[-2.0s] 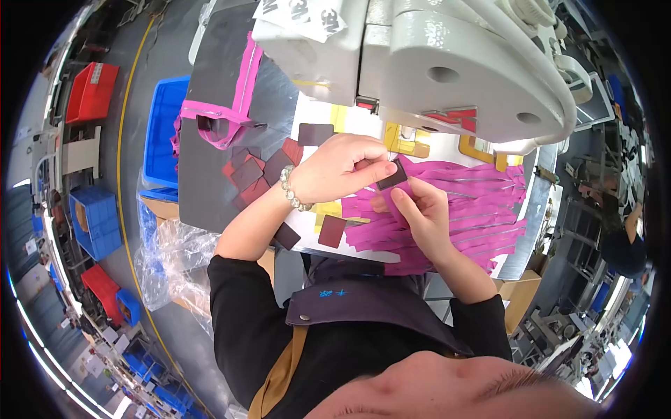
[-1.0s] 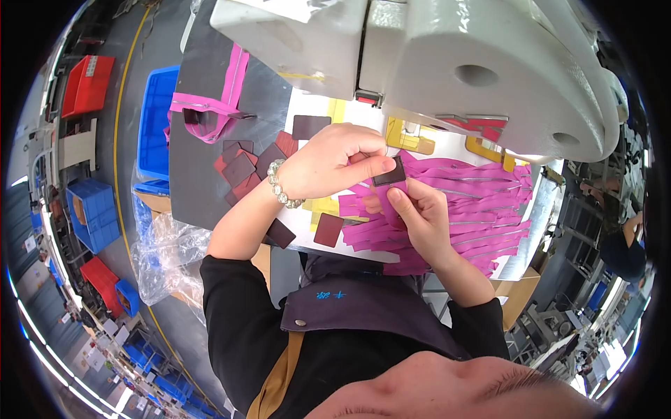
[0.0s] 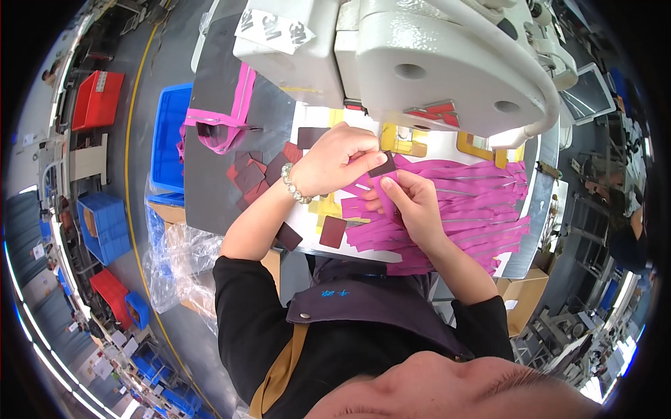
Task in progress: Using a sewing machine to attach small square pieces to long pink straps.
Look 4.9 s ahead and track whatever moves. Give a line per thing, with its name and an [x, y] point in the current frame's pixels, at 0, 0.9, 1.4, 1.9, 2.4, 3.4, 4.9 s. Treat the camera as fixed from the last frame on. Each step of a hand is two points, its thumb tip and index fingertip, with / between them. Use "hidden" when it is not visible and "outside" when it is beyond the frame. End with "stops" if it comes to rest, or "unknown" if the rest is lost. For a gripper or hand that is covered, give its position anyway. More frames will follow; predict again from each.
pink zipper strap with dark end tab: [387, 194] [387, 196] [388, 196] [388, 196] [388, 194] [282, 186] [247, 131]
left hand: [385, 160]/[360, 161] [383, 162]/[354, 163] [379, 149]/[353, 158] [388, 161]/[353, 165] [388, 163]/[364, 165] [307, 97]/[307, 107] [299, 245]/[296, 235]
right hand: [384, 179]/[372, 184] [384, 182]/[371, 186] [384, 182]/[371, 186] [385, 180]/[372, 186] [383, 180]/[372, 187] [285, 255]/[243, 196] [409, 264]/[397, 240]

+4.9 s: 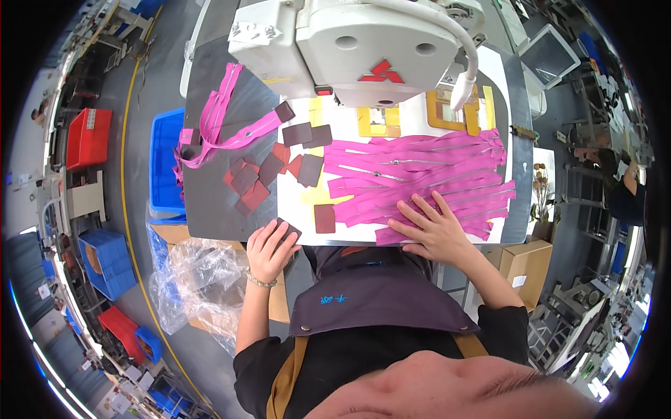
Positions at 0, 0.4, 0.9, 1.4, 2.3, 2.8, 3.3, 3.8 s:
dark maroon square patch: [288, 231] [276, 225] [386, 228] [399, 223] [389, 184] [387, 175] [386, 171] [388, 167]
left hand: [297, 244]/[292, 234] [270, 232]/[273, 226] [375, 226]/[368, 212] [381, 229]/[386, 220] [375, 189]/[370, 186] [374, 181]/[368, 179] [374, 176]/[366, 177] [375, 175]/[366, 175]
right hand: [405, 247]/[388, 224] [405, 233]/[394, 209] [392, 225]/[391, 210] [398, 206]/[401, 212] [386, 199]/[391, 184] [383, 192]/[389, 180] [384, 185]/[390, 180] [387, 179]/[393, 178]

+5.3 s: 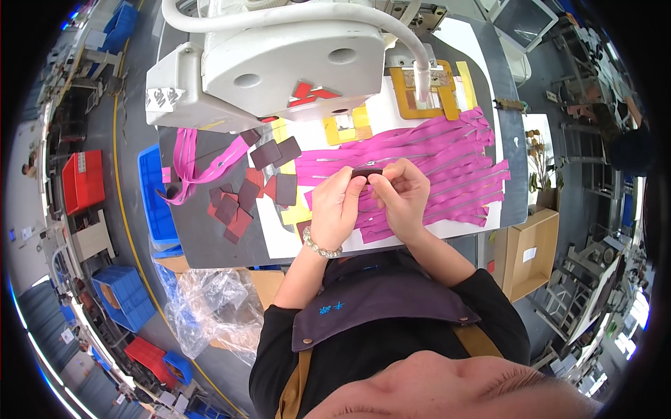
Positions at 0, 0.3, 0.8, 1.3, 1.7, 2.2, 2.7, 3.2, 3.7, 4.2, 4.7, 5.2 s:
dark maroon square patch: [367, 174] [365, 173] [356, 188] [343, 121] stops
left hand: [363, 177]/[355, 186] [360, 175]/[352, 186] [352, 185]/[343, 182] [335, 153]/[340, 127] [333, 148]/[340, 123] [330, 146]/[340, 124] [319, 160]/[330, 133] [315, 155]/[320, 134] [312, 158]/[318, 140] [370, 222]/[370, 204] [394, 224]/[395, 208] [395, 209]/[397, 207]
right hand: [371, 176]/[383, 180] [370, 174]/[381, 180] [362, 186]/[370, 183] [346, 117]/[358, 124] [348, 118]/[356, 124] [369, 125]/[372, 116] [387, 132]/[362, 125] [386, 135]/[359, 129] [378, 138]/[360, 129] [393, 141]/[377, 133] [444, 201]/[442, 192] [439, 191]/[436, 183]

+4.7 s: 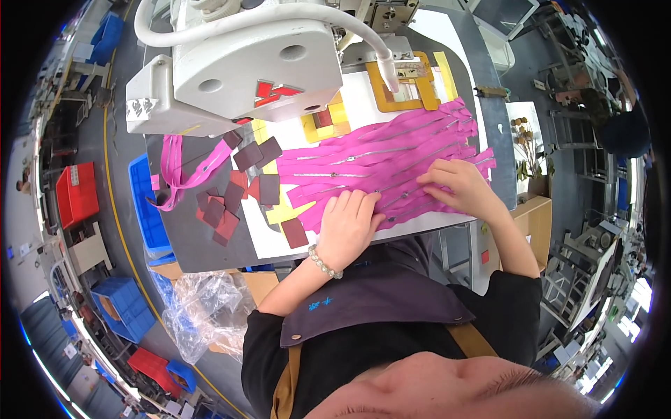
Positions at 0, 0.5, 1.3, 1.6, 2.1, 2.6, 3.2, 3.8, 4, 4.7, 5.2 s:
pink zipper strap: [404, 195] [403, 190] [374, 106] [374, 106] [358, 109] [368, 117] hidden hidden hidden hidden [420, 107]
left hand: [380, 219]/[379, 201] [379, 203]/[380, 200] [376, 172]/[361, 127] [380, 168]/[361, 122] [371, 175]/[373, 140] [353, 171]/[354, 149] [355, 187]/[353, 157] [357, 196]/[358, 164] [355, 194]/[358, 160] [343, 198]/[347, 168] [342, 193]/[347, 161]
right hand: [429, 193]/[426, 183] [423, 183]/[419, 175] [380, 95]/[386, 97] [407, 94]/[407, 75] [359, 89]/[353, 70] [371, 120]/[360, 109] [378, 126]/[360, 115] [378, 132]/[361, 119] stops

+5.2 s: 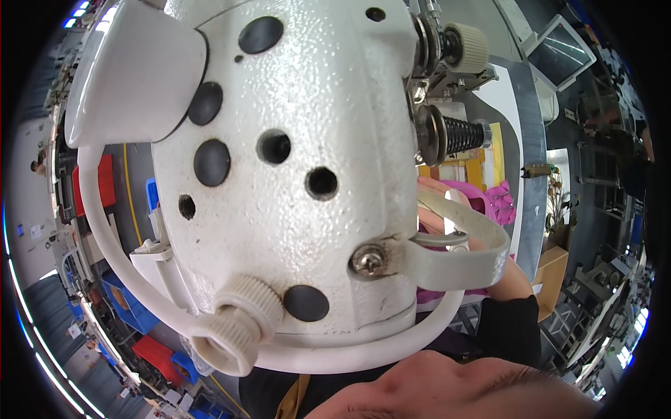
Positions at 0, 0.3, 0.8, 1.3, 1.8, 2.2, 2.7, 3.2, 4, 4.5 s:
left hand: [370, 261]/[379, 232] [370, 258]/[379, 230] [372, 262]/[380, 234] [369, 263]/[376, 235] [372, 274]/[374, 246] [373, 275]/[374, 247] [375, 273]/[378, 244] [373, 274]/[375, 245] [377, 271]/[378, 242] [378, 263]/[381, 233]

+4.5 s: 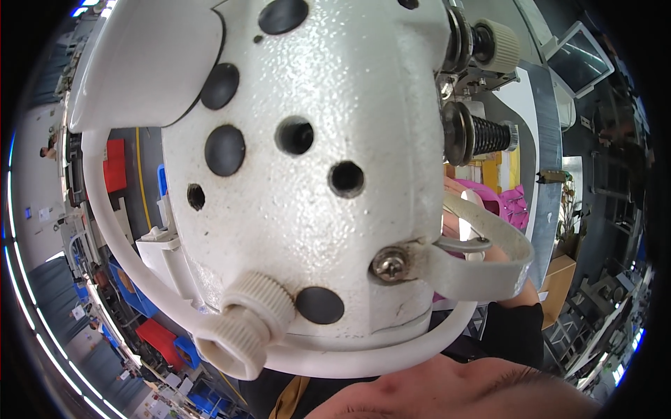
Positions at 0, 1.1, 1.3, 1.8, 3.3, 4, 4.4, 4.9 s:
pink zipper strap: [477, 190] hidden hidden hidden hidden [456, 191] [455, 192] [446, 180]
left hand: [389, 260]/[393, 230] [390, 275]/[396, 241] [404, 266]/[411, 232] [371, 228]/[364, 219] [364, 213]/[379, 198] [364, 214]/[371, 196] [364, 215]/[371, 195] [360, 212]/[361, 190]
right hand: [426, 216]/[414, 199] [433, 212]/[425, 195] [431, 214]/[419, 197] [407, 218]/[402, 208] [411, 218]/[402, 205] [396, 215]/[388, 197] [391, 215]/[389, 201] [389, 211]/[387, 197]

